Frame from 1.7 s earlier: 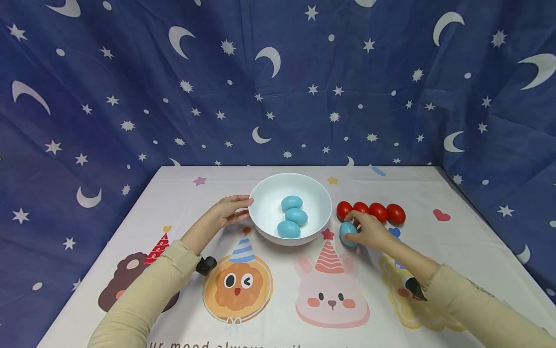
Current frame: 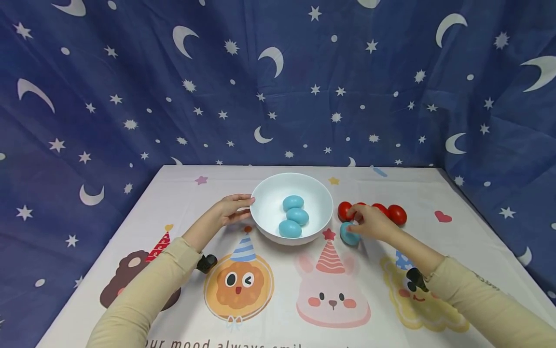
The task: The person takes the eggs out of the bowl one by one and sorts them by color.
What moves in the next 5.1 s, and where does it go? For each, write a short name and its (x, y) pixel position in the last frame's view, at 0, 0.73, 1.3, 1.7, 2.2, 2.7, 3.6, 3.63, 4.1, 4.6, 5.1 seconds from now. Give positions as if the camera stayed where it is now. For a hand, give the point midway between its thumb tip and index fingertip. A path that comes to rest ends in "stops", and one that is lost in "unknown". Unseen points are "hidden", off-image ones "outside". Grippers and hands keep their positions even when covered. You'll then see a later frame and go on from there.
right hand: (346, 223) (333, 207) (315, 204) (308, 198) (297, 191) (289, 197) (285, 206) (285, 206) (286, 205) (284, 198) (287, 195)

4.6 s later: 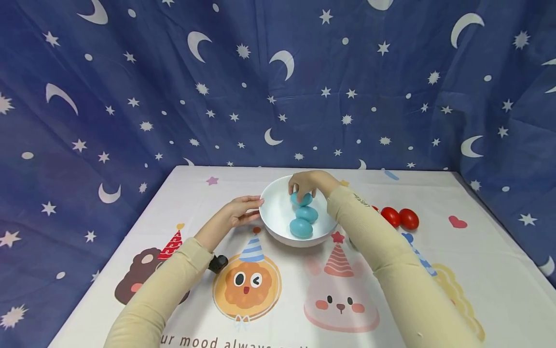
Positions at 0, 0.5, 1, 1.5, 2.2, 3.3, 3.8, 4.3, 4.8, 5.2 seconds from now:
light blue egg: (301, 199) (304, 196) (307, 197) (308, 197) (323, 199) (372, 228) (383, 232) (381, 240) stops
right hand: (294, 199) (296, 196) (300, 197) (301, 197) (315, 196) (364, 221) (375, 225) (373, 232) stops

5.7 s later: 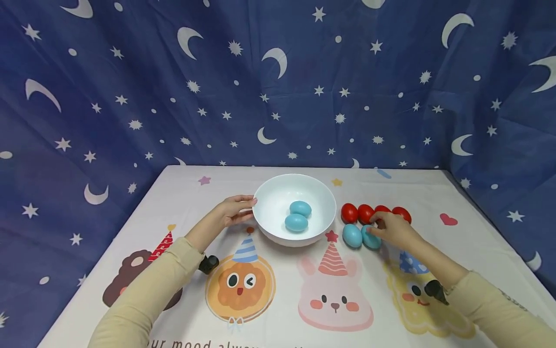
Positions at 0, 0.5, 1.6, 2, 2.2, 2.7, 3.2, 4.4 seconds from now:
right hand: (367, 227) (363, 215) (324, 192) (310, 191) (305, 192) (298, 193) (294, 202) (292, 207)

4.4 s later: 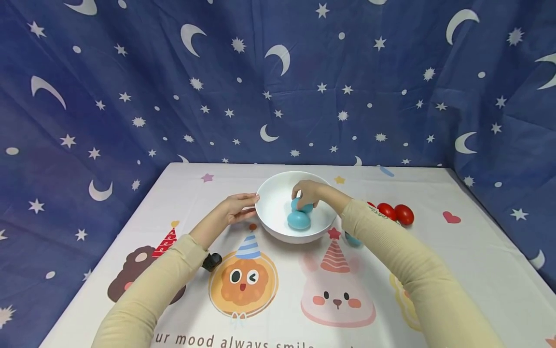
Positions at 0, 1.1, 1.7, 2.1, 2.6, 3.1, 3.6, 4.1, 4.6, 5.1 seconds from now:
light blue egg: (301, 206) (302, 201) (304, 202) (309, 204) (325, 208) (346, 218) (373, 224) (394, 232) stops
right hand: (294, 204) (296, 199) (297, 199) (304, 201) (321, 205) (341, 215) (369, 219) (388, 225) (391, 230) (391, 231)

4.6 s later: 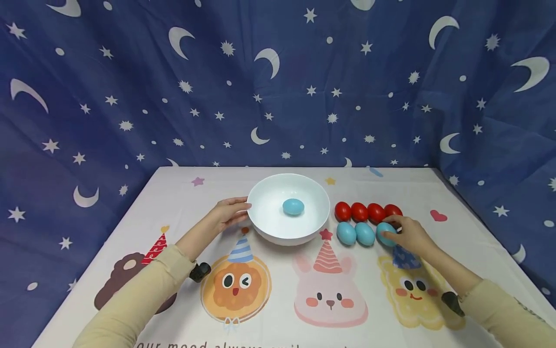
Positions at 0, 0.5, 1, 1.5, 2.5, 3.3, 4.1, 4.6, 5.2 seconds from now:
right hand: (381, 229) (381, 230) (381, 229) (383, 222) (369, 204) (327, 184) (294, 172) (283, 182) (282, 198)

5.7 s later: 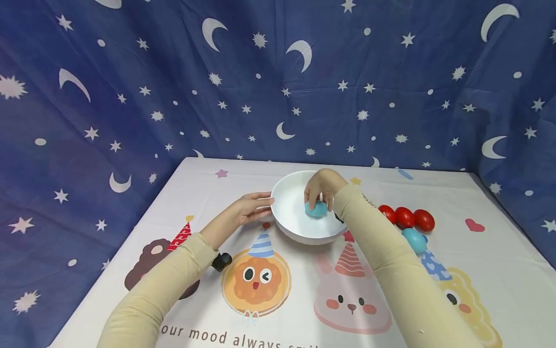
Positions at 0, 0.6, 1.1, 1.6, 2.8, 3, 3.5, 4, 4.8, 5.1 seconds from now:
light blue egg: (316, 209) (317, 201) (324, 188) (350, 185) (391, 213) (398, 216) (413, 228) (435, 235) (440, 241) (439, 244)
right hand: (308, 208) (309, 200) (316, 186) (343, 181) (386, 206) (392, 210) (407, 221) (429, 227) (436, 234) (437, 236)

